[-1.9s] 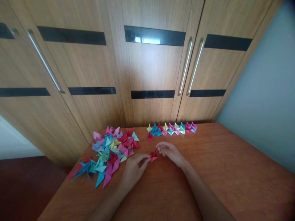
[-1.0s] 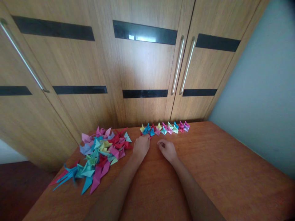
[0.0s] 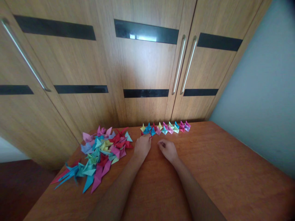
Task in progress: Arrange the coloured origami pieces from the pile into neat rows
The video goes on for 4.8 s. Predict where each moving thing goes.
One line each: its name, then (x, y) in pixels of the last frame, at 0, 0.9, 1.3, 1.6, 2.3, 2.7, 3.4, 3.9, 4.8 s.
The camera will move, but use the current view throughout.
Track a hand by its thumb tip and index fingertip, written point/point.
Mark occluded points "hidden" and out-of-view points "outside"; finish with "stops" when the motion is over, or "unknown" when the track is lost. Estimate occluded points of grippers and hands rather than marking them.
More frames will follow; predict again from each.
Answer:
light blue origami boat: (89, 169) (89, 169) (89, 169) (101, 165) (130, 153) (144, 147) (156, 147) (158, 137) (157, 135)
left hand: (151, 138)/(151, 140) (140, 140)/(142, 133) (127, 146)/(129, 138) (96, 158)/(97, 153) unknown
right hand: (160, 144)/(158, 145) (160, 145)/(157, 145) (160, 145)/(157, 146) (160, 146)/(157, 147) (158, 145)/(156, 145) (152, 147)/(149, 144) (161, 141)/(159, 142) (166, 141)/(163, 140) (165, 141)/(163, 141)

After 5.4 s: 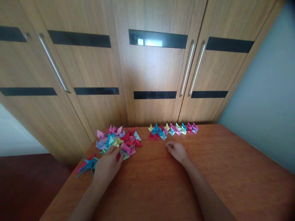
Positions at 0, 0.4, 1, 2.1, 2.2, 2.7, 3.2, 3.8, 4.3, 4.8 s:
magenta origami boat: (126, 148) (125, 148) (124, 149) (156, 150) (158, 152) (168, 148) (172, 137) (171, 136) stops
left hand: (123, 153)/(123, 149) (130, 154)/(130, 146) (127, 150)/(127, 143) (152, 152)/(154, 150) (152, 153)/(156, 152) (166, 152)/(169, 151) (174, 138)/(172, 139) (172, 135)/(173, 137) (153, 155)/(156, 156) (92, 163)/(93, 159)
right hand: (168, 146)/(166, 147) (168, 147)/(166, 147) (168, 146)/(166, 148) (162, 147)/(161, 148) (163, 148)/(162, 149) (174, 140)/(171, 141) (179, 140)/(177, 141) (178, 140)/(176, 142) (173, 142)/(171, 145) (163, 152)/(159, 153)

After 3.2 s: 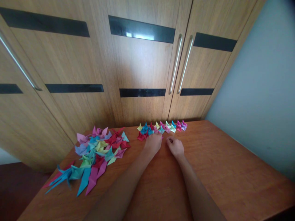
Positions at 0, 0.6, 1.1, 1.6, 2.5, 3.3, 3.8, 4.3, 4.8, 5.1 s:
light blue origami boat: (77, 173) (77, 173) (77, 173) (77, 173) (74, 174) (113, 160) (137, 151) (150, 145) (167, 137) (165, 135)
left hand: (163, 138)/(161, 139) (161, 135)/(162, 137) (140, 159)/(144, 159) (64, 176)/(68, 171) (78, 175)/(78, 170) unknown
right hand: (168, 139)/(166, 141) (167, 140)/(166, 141) (162, 142)/(160, 145) (151, 153)/(148, 154) (151, 153)/(148, 155) (150, 152)/(148, 155) (148, 150)/(145, 145) (156, 144)/(156, 146) (169, 139)/(171, 141) (167, 138)/(170, 137)

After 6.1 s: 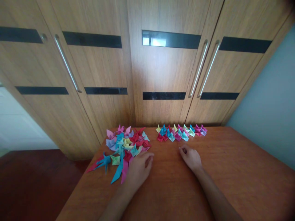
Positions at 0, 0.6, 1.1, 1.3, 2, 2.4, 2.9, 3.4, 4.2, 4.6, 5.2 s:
light green origami boat: (115, 160) (116, 160) (112, 156) (122, 151) (165, 157) (185, 137) (194, 137) stops
left hand: (151, 159)/(155, 157) (118, 164)/(116, 162) (111, 163)/(110, 163) (117, 159)/(115, 153) (158, 158)/(162, 157) (161, 164)/(166, 161) (162, 166)/(167, 167) (162, 167)/(167, 167) (152, 156)/(155, 154) (135, 149)/(135, 146) (132, 151)/(134, 147)
right hand: (181, 148)/(181, 153) (181, 148)/(182, 153) (180, 149)/(182, 153) (179, 148)/(180, 153) (169, 156)/(168, 157) (189, 141)/(188, 145) (196, 140)/(197, 142) (193, 140)/(196, 141) (175, 148)/(175, 151) stops

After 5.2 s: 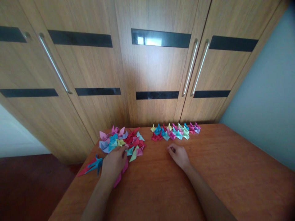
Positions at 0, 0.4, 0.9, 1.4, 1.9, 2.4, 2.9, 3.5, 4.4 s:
light blue origami boat: (130, 151) (144, 151) (154, 159) (192, 132) (193, 135) stops
pink origami boat: (140, 151) (140, 151) (140, 151) (140, 151) (140, 151) (140, 151) (140, 151) (139, 151) (157, 161)
left hand: (125, 152)/(127, 148) (137, 152)/(139, 149) (148, 159)/(150, 158) (154, 167)/(157, 157) (154, 169)/(159, 166) (153, 170)/(159, 169) (152, 168)/(157, 167) (138, 155)/(140, 150) (151, 162)/(156, 162)
right hand: (169, 148)/(170, 152) (164, 150)/(163, 151) (158, 159)/(158, 159) (195, 136)/(194, 138) (195, 139)/(197, 140) (194, 139)/(197, 137) (198, 139)/(199, 141) (172, 146)/(174, 153) (161, 161)/(160, 158)

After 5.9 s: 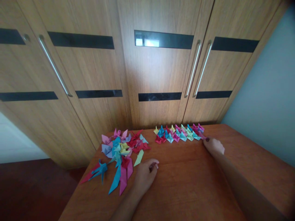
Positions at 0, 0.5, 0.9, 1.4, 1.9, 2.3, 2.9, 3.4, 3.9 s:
red origami boat: (125, 161) (125, 161) (125, 161) (124, 159) (125, 161) (136, 158) (160, 162) (211, 132) hidden
left hand: (155, 167)/(160, 164) (155, 166)/(160, 164) (155, 167)/(161, 164) (127, 156)/(126, 155) (125, 163)/(123, 165) (133, 160)/(135, 158) (153, 164)/(158, 159) (161, 174)/(167, 175) (160, 175)/(166, 178)
right hand: (205, 139)/(206, 140) (204, 139)/(205, 139) (206, 140)/(205, 142) (174, 149)/(176, 156) (173, 150)/(175, 157) (172, 151)/(173, 158) (166, 162)/(166, 163) (213, 135)/(214, 136) unknown

